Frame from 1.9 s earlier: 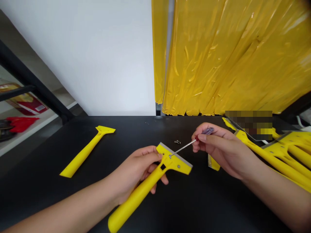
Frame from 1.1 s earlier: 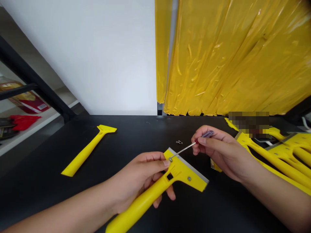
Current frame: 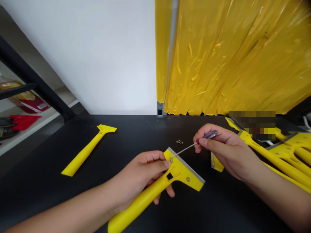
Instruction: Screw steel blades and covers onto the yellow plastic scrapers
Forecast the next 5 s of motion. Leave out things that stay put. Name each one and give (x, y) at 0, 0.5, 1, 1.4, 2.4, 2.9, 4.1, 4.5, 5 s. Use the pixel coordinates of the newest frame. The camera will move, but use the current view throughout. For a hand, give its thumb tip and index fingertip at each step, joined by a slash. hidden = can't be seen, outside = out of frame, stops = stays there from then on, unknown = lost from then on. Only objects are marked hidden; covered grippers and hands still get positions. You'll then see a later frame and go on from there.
yellow plastic scraper with blade: (153, 191) (153, 190) (152, 191) (153, 191) (145, 184) (145, 180) stops
small screwdriver: (196, 143) (202, 160) (203, 178) (203, 178) (192, 161) (188, 156) (188, 154) stops
small metal screw: (171, 160) (170, 162) (171, 163) (172, 164) (161, 149) (160, 145) (158, 144) stops
left hand: (174, 161)/(177, 168) (174, 162)/(174, 167) (174, 165)/(176, 170) (175, 166)/(175, 170) (164, 150)/(160, 158) (163, 148)/(158, 154) (161, 146)/(157, 154) (163, 147)/(158, 153) (161, 146)/(159, 151)
right hand: (198, 139)/(198, 139) (206, 166)/(203, 162) (209, 187)/(204, 191) (207, 184)/(204, 192) (199, 169)/(201, 171) (198, 164)/(197, 164) (198, 160)/(191, 156) (196, 163)/(192, 161) (194, 158)/(192, 159)

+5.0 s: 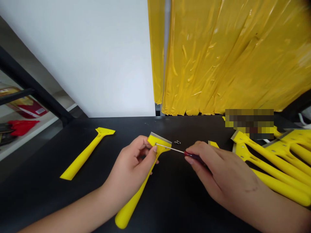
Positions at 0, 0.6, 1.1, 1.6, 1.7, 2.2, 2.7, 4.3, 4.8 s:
yellow plastic scraper with blade: (144, 181) (145, 179) (146, 175) (143, 176) (143, 176) (144, 176) (156, 168) (205, 134) (205, 134)
small screwdriver: (185, 153) (185, 153) (184, 152) (184, 155) (183, 155) (184, 159) (187, 164) (237, 117) (223, 123)
yellow plastic scraper handle: (88, 151) (88, 151) (88, 151) (88, 151) (88, 151) (88, 151) (88, 151) hidden (109, 152)
left hand: (159, 147)/(156, 152) (157, 149)/(157, 149) (156, 150)/(159, 140) (157, 149)/(160, 145) (157, 150)/(161, 146) (158, 153)/(162, 147) (150, 138)/(148, 145) unknown
right hand: (190, 158)/(188, 159) (190, 160)/(188, 157) (185, 157)/(184, 165) (184, 161)/(186, 169) (185, 161)/(186, 169) (186, 157)/(194, 181) (182, 172)/(181, 169) (235, 119)/(237, 118) (221, 127)/(222, 123)

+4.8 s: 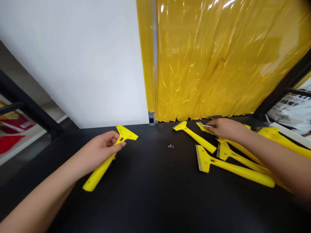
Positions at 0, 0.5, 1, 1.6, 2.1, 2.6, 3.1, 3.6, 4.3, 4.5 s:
small screwdriver: (209, 126) (207, 119) (188, 134) (181, 149) (178, 153) (180, 156) (178, 159) (177, 165) (207, 122) (206, 120)
yellow plastic scraper handle: (109, 159) (128, 173) (141, 189) (144, 186) (144, 191) (144, 198) (144, 197) (143, 199) (141, 200) (139, 201)
steel blade: hidden (207, 127) (178, 143) (174, 158) (171, 162) (171, 169) (171, 169) (170, 168) (167, 166) (166, 164)
left hand: (130, 144)/(120, 145) (150, 157)/(143, 159) (166, 168)/(162, 170) (167, 166)/(164, 173) (169, 167)/(168, 174) (172, 167)/(166, 179) (171, 166)/(168, 181) (169, 164)/(166, 179) (165, 161)/(161, 174) (164, 160)/(161, 173)
right hand: (208, 130)/(209, 126) (202, 123)/(205, 123) (175, 138)/(166, 139) (169, 155)/(178, 161) (167, 159)/(174, 168) (166, 165)/(177, 173) (168, 168)/(178, 176) (167, 168)/(177, 177) (202, 126)/(204, 124) (202, 128)/(203, 127)

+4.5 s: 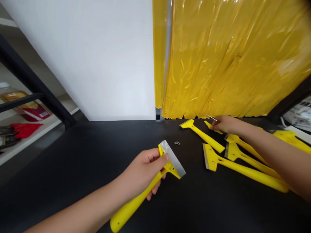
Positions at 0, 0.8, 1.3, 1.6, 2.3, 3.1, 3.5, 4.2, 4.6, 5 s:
small screwdriver: (214, 119) (184, 142) (183, 144) (183, 145) (177, 150) (180, 149) (186, 139) (184, 144) (182, 142) (189, 143)
yellow plastic scraper handle: (149, 188) (148, 185) (148, 184) (147, 184) (151, 188) (163, 160) (151, 169) (148, 169) (148, 168) (152, 176)
steel blade: (173, 159) (171, 156) (170, 155) (171, 156) (175, 154) (172, 147) (167, 137) (160, 135) (160, 135) (166, 141)
yellow plastic blade cover: (212, 127) (177, 150) (176, 153) (177, 153) (172, 160) (169, 150) (166, 142) (159, 141) (159, 141) (166, 148)
left hand: (172, 154)/(168, 166) (170, 150)/(169, 163) (172, 152)/(168, 163) (172, 152)/(168, 163) (175, 168)/(174, 168) (159, 161)/(162, 162) (170, 149)/(167, 150) (161, 143)/(158, 161) (162, 142)/(158, 160) (166, 148)/(164, 167)
right hand: (210, 127)/(211, 126) (173, 154)/(171, 150) (173, 157)/(170, 154) (174, 157)/(169, 153) (169, 163)/(174, 162) (168, 157)/(179, 165) (176, 145)/(180, 153) (186, 143)/(179, 141) (182, 144)/(182, 145) (179, 149)/(183, 152)

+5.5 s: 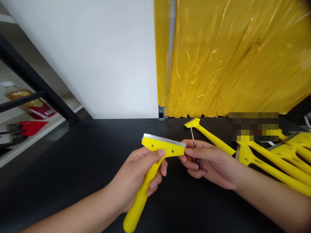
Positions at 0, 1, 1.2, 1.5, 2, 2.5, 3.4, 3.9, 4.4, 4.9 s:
small screwdriver: (195, 146) (197, 127) (195, 127) (196, 129) (196, 132) (197, 131) (199, 132) (199, 133) (210, 133) (200, 144)
yellow plastic scraper handle: (148, 179) (142, 176) (144, 177) (144, 178) (144, 178) (144, 177) (144, 178) (144, 178) (147, 183) (149, 186)
steel blade: (164, 140) (158, 136) (158, 137) (158, 137) (159, 137) (159, 137) (159, 138) (160, 139) (161, 143) (164, 147)
yellow plastic blade cover: (163, 148) (156, 144) (157, 145) (157, 145) (157, 145) (157, 145) (158, 146) (158, 146) (160, 150) (163, 154)
small metal screw: (182, 144) (182, 144) (182, 144) (182, 144) (182, 144) (182, 144) (187, 145) (186, 145) (178, 144) (171, 156)
left hand: (165, 149)/(164, 170) (160, 145)/(158, 165) (160, 145)/(157, 166) (160, 146)/(158, 165) (161, 147)/(158, 166) (161, 146)/(158, 166) (162, 147)/(157, 166) (162, 148)/(158, 166) (163, 151)/(161, 166) (167, 156)/(163, 169)
right hand: (185, 153)/(185, 153) (197, 133)/(195, 131) (199, 131)/(196, 129) (195, 129)/(195, 130) (193, 135)/(192, 135) (195, 134)/(195, 135) (199, 134)/(200, 137) (198, 134)/(199, 137) (215, 127)/(212, 129) (203, 140)/(202, 141)

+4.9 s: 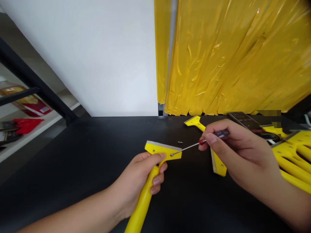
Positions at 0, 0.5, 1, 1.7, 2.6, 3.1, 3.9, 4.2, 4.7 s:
small screwdriver: (202, 142) (199, 148) (197, 156) (194, 153) (195, 158) (194, 160) (196, 154) (193, 151) (189, 152)
yellow plastic scraper handle: (148, 185) (149, 186) (151, 187) (151, 187) (151, 191) (152, 187) (140, 170) (136, 163) (135, 157)
steel blade: (164, 145) (165, 146) (167, 147) (167, 148) (169, 149) (168, 149) (155, 133) (148, 130) (142, 133)
yellow plastic blade cover: (163, 152) (163, 153) (165, 155) (166, 155) (167, 157) (166, 156) (154, 141) (148, 137) (143, 140)
small metal screw: (172, 155) (172, 156) (175, 158) (176, 158) (178, 162) (178, 160) (165, 142) (160, 136) (155, 133)
left hand: (167, 154)/(163, 168) (168, 155)/(164, 168) (171, 157)/(165, 173) (171, 158)/(166, 173) (173, 158)/(167, 174) (172, 158)/(166, 175) (160, 144)/(150, 170) (157, 142)/(149, 169) (150, 144)/(147, 163)
right hand: (205, 138)/(204, 139) (202, 146)/(201, 145) (200, 160)/(203, 158) (204, 154)/(190, 152) (210, 160)/(198, 158) (207, 166)/(196, 163) (202, 156)/(201, 161) (198, 158)/(199, 161) (191, 152)/(192, 170)

